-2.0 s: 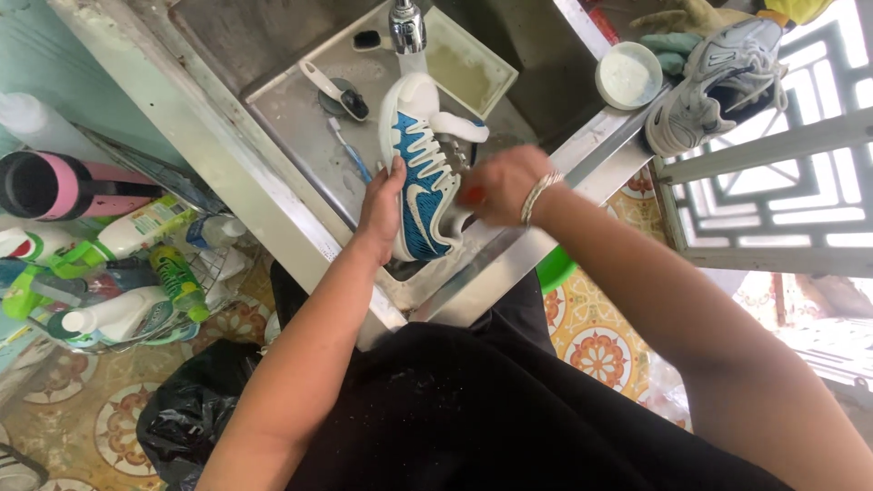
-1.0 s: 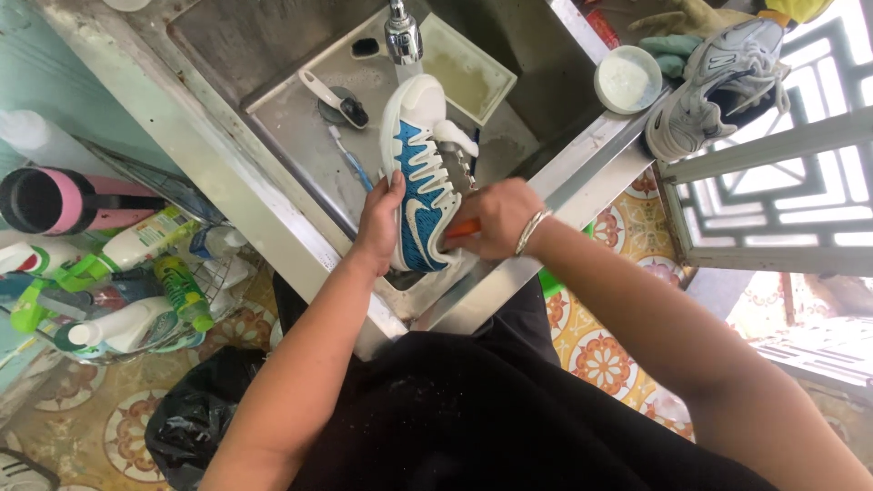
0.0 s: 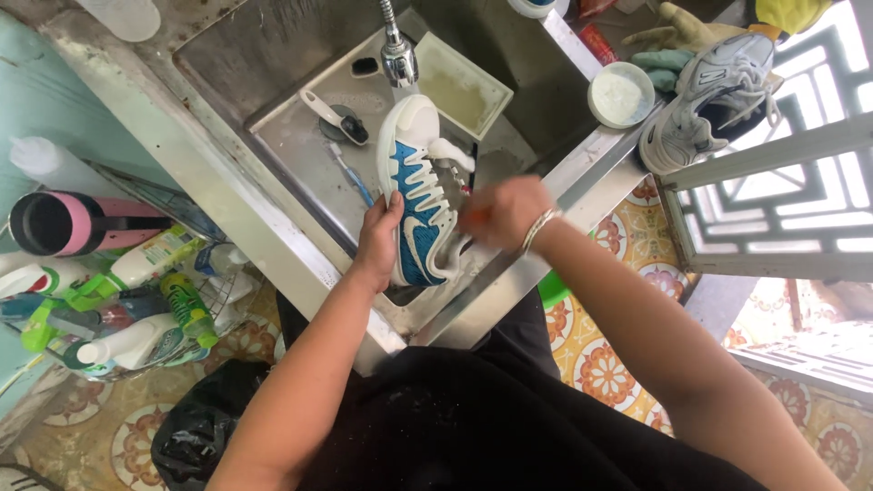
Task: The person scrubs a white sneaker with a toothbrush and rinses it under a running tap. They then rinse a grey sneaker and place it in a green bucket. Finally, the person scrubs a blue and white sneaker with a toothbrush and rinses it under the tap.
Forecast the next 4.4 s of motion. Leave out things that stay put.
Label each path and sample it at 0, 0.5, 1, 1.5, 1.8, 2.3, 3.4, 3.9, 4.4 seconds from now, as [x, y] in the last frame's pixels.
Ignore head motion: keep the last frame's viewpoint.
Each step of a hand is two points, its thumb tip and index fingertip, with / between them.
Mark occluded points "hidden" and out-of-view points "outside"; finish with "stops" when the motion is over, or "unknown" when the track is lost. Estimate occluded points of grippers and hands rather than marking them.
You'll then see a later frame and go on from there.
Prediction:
orange and white scrub brush: [473, 218] [463, 249] [482, 223] [487, 205] [472, 201] [459, 243] [476, 241] [485, 202] [482, 256]
right hand: [453, 241]/[461, 230] [462, 240]/[465, 233] [472, 226]/[482, 217] [470, 227]/[474, 218] [466, 234]/[465, 226] [465, 251]/[461, 238] [473, 228]/[473, 226] [471, 220]/[471, 215] [464, 262]/[476, 255]

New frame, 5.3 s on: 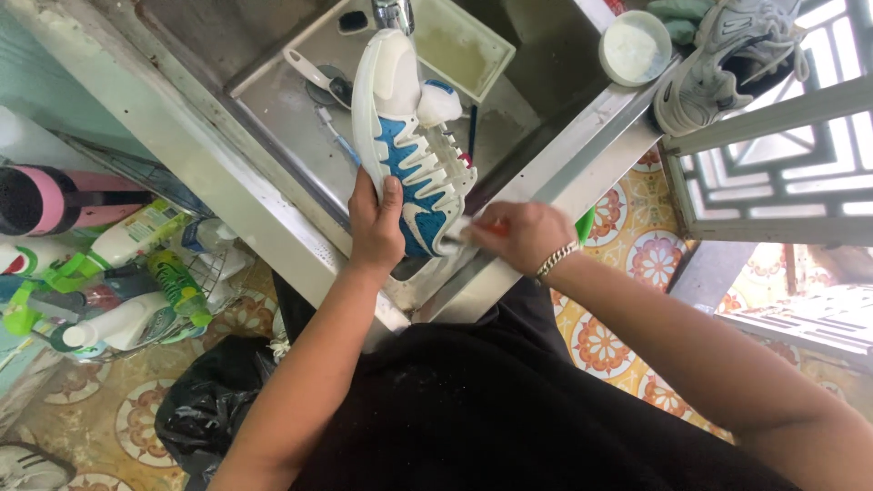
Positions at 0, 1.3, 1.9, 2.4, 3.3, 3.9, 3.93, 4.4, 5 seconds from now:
blue and white sneaker: [409, 150] [411, 147] [414, 155] [420, 153] [426, 151] [360, 134] [357, 131] [361, 83] [374, 106]
orange and white scrub brush: [483, 229] [488, 241] [471, 242] [471, 252] [460, 250] [524, 185] [525, 182] [511, 195] [512, 186]
left hand: [391, 176]/[392, 147] [393, 174]/[389, 142] [395, 172]/[398, 145] [398, 170]/[404, 143] [400, 168]/[402, 138] [329, 138]/[344, 135] [326, 131]/[340, 128] [333, 71]/[341, 72] [339, 91]/[362, 94]
right hand: [462, 235]/[478, 234] [472, 246]/[488, 241] [452, 244]/[467, 235] [467, 255]/[487, 253] [455, 248]/[468, 255] [512, 194]/[527, 180] [512, 191]/[528, 178] [504, 208]/[516, 189] [509, 196]/[518, 178]

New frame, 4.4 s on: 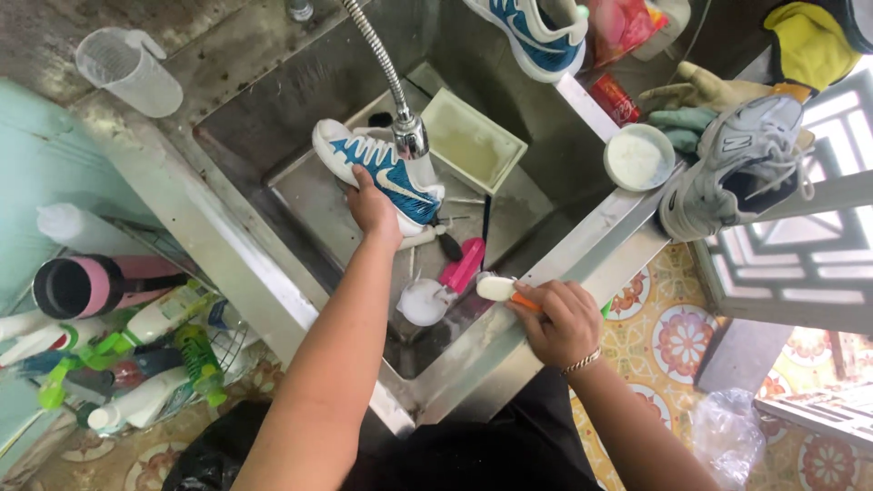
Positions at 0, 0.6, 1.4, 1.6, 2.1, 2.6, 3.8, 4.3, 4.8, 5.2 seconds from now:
blue and white sneaker: [379, 173] [391, 187] [419, 275] [430, 310] [430, 337] [408, 340] [405, 328] [411, 331] [409, 327] [409, 323]
orange and white scrub brush: [514, 296] [515, 289] [531, 282] [489, 334] [500, 361] [503, 344] [462, 383] [488, 351] [488, 349] [481, 372]
left hand: [355, 166]/[362, 162] [360, 176]/[381, 175] [378, 250]/[428, 252] [387, 278]/[437, 280] [430, 388]/[412, 340] [446, 401]/[438, 366] [470, 396]/[464, 376] [479, 396]/[462, 380] [465, 392]/[458, 372] [465, 394]/[457, 374]
right hand: [507, 307]/[519, 291] [512, 297]/[521, 282] [499, 306]/[528, 276] [452, 352]/[477, 311] [461, 391]/[483, 355] [503, 338]/[504, 328] [471, 335]/[502, 346] [485, 332]/[503, 339] [486, 343]/[505, 349] [486, 343]/[501, 347]

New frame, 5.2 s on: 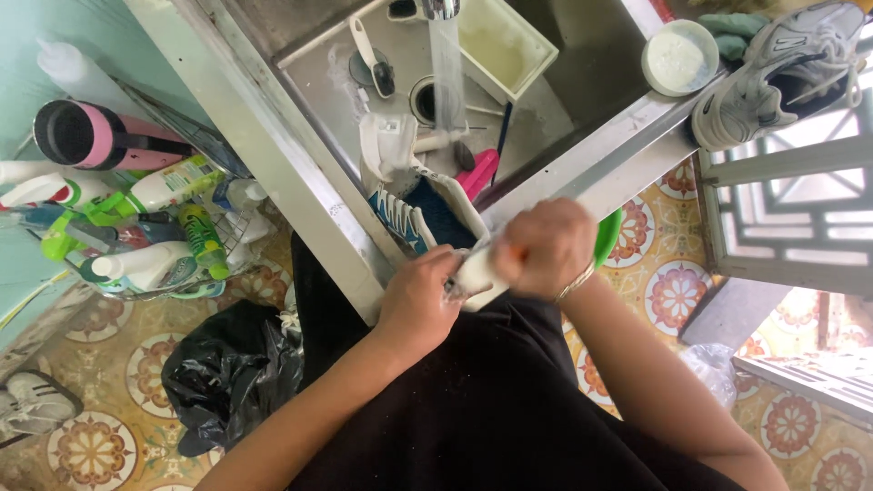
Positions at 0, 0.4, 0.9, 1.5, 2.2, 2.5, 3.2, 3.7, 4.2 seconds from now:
blue and white sneaker: [424, 209] [426, 218] [446, 209] [409, 240] [378, 192] [371, 134] [331, 200] [420, 241] [435, 254]
orange and white scrub brush: [491, 265] [505, 196] [530, 199] [538, 176] [553, 155] [493, 183] [461, 186] [528, 151] [519, 161]
left hand: [471, 285]/[466, 266] [490, 290]/[471, 269] [363, 181]/[331, 159] [330, 194]/[391, 205] [353, 203]/[356, 133] [384, 212]/[366, 92] [239, 232]/[297, 189] [351, 237]/[405, 206] [424, 221]/[414, 195]
right hand: [500, 236]/[515, 243] [484, 206]/[517, 211] [504, 224]/[503, 207] [496, 201]/[520, 189] [525, 172]/[542, 165] [509, 203]/[507, 171] [457, 219]/[451, 203] [500, 171]/[502, 165] [489, 191]/[506, 183]

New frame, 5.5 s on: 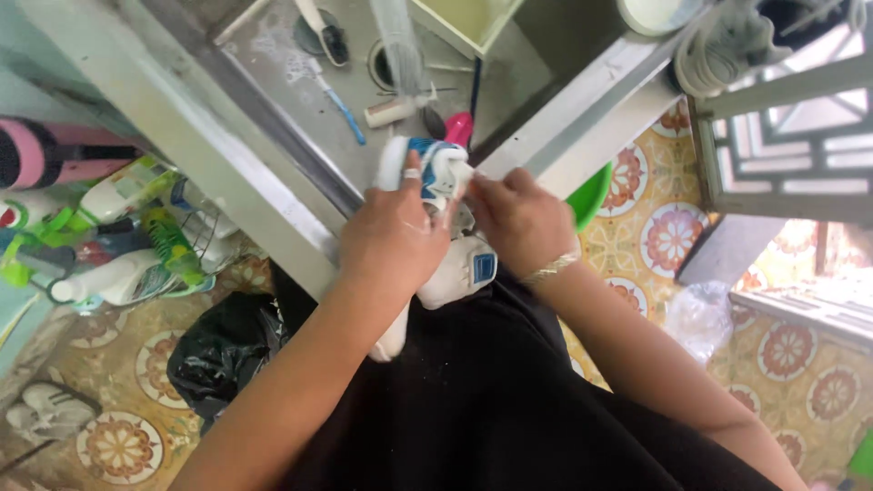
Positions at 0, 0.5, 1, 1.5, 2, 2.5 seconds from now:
orange and white scrub brush: [471, 180] [456, 196] [460, 202] [456, 182] [466, 213] [469, 189]
left hand: [461, 195]/[412, 153] [449, 198]/[412, 160] [445, 210]/[413, 159] [451, 208]/[414, 159] [450, 211]/[414, 156] [446, 223]/[418, 159]
right hand: [471, 204]/[475, 186] [444, 220]/[452, 192] [456, 226]/[461, 205] [456, 213]/[459, 189] [457, 234]/[468, 225] [467, 204]/[479, 196]

